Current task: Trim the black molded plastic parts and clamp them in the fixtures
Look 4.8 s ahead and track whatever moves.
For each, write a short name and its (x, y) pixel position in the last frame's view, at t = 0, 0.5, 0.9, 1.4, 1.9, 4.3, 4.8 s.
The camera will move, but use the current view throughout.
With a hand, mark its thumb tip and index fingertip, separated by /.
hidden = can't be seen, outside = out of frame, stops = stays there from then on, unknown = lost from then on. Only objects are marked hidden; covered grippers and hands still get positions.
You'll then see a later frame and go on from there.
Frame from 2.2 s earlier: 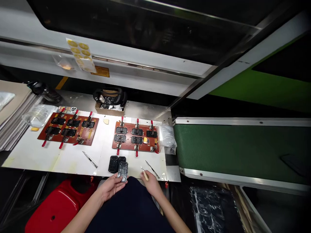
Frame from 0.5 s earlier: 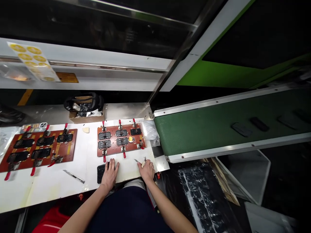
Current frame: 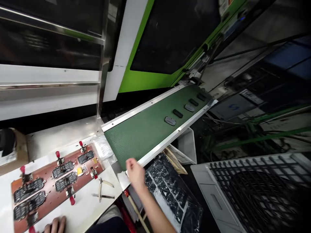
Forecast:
black molded plastic part: (170, 121) (169, 122) (67, 225) outside outside outside outside
right hand: (130, 160)/(129, 160) (169, 122)/(172, 120) (84, 217)/(73, 227) unknown

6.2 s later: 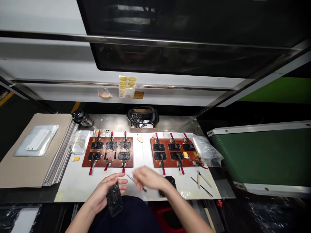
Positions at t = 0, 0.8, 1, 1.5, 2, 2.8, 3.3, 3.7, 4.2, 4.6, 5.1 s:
black molded plastic part: (115, 199) (112, 200) (108, 193) (110, 192) (109, 189) (111, 188) (111, 187) (109, 182) (113, 186) stops
silver utility knife: (136, 183) (133, 181) (136, 174) (110, 202) (109, 198) (123, 177) (130, 175) (133, 177) (126, 175) (112, 194) (112, 193)
left hand: (120, 178)/(125, 175) (113, 190)/(118, 184) (113, 189)/(117, 181) (115, 190)/(119, 176) (114, 191)/(117, 175) (117, 183)/(120, 173) (117, 184)/(121, 173) (107, 178)/(109, 168) (118, 185)/(122, 176) (118, 187)/(121, 173) (117, 189)/(120, 173)
right hand: (133, 168)/(136, 181) (136, 182)/(134, 180) (138, 180)/(135, 183) (111, 205)/(113, 214) (109, 201)/(111, 208) (123, 181)/(127, 191) (121, 172)/(121, 177) (123, 175)/(124, 172) (123, 181)/(123, 185) (114, 196)/(116, 204) (114, 194)/(115, 202)

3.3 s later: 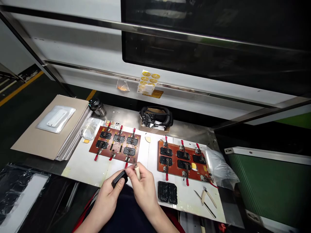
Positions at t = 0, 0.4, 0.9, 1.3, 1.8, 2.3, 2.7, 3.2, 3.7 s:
black molded plastic part: (120, 179) (117, 173) (121, 177) (122, 178) (122, 178) (121, 178) (125, 181) (116, 189) (93, 181)
silver utility knife: (138, 172) (139, 175) (134, 171) (118, 185) (117, 184) (127, 175) (135, 172) (135, 181) (145, 168)
left hand: (126, 177)/(130, 167) (117, 168)/(119, 160) (125, 178)/(130, 171) (124, 180)/(130, 168) (123, 182)/(129, 168) (124, 179)/(128, 167) (123, 181)/(130, 169) (115, 180)/(118, 174) (94, 175)/(95, 172)
right hand: (131, 166)/(130, 171) (131, 170)/(132, 167) (133, 176)/(131, 180) (121, 187)/(122, 196) (121, 186)/(120, 193) (132, 176)/(132, 187) (131, 173)/(133, 188) (134, 182)/(131, 184) (143, 172)/(146, 167)

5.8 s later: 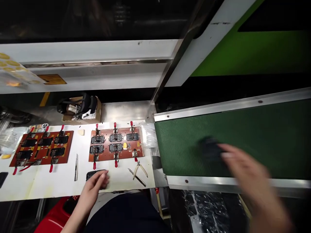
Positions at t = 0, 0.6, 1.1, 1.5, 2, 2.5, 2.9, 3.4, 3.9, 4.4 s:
black molded plastic part: (213, 151) (125, 170) (135, 144) stops
left hand: (105, 176)/(109, 173) (120, 160)/(125, 154) (126, 147)/(128, 141) (129, 146)/(132, 141) (129, 148)/(132, 142) (130, 148)/(132, 143) (130, 148)/(133, 142) (111, 149)/(113, 142) (111, 149)/(113, 143) (106, 148)/(105, 147)
right hand: (165, 145)/(161, 146) (130, 161)/(127, 159) (139, 143)/(141, 143) (140, 141)/(143, 143) (137, 154)/(137, 164) (134, 162)/(136, 169) (135, 162)/(137, 169) (111, 165)/(113, 168) (108, 170)/(110, 174) (133, 170)/(142, 165)

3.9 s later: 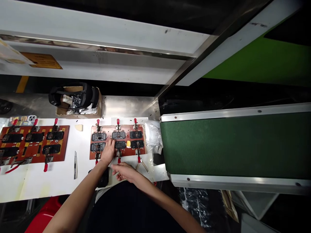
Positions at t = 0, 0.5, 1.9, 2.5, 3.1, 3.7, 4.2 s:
cream-handled cutters: (142, 166) (144, 169) (129, 205) (135, 189) (122, 202) (173, 197) (123, 176)
black molded plastic part: (119, 145) (115, 147) (125, 209) (126, 209) (130, 214) (128, 205) (124, 188)
left hand: (115, 148)/(117, 142) (111, 148)/(110, 147) (127, 211)/(127, 208) (126, 210)/(127, 206) (130, 215)/(130, 206) (125, 207)/(126, 202) (120, 194)/(121, 195)
right hand: (114, 171)/(117, 174) (138, 168)/(145, 163) (130, 215)/(132, 207) (137, 199)/(137, 190) (127, 210)/(126, 205) (170, 199)/(167, 197) (123, 183)/(124, 180)

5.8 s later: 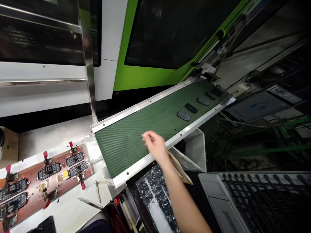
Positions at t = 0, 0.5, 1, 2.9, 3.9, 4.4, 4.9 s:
black molded plastic part: (184, 116) (183, 116) (85, 203) outside outside stops
right hand: (145, 136)/(143, 137) (183, 117)/(188, 115) (94, 190)/(94, 188) outside unknown

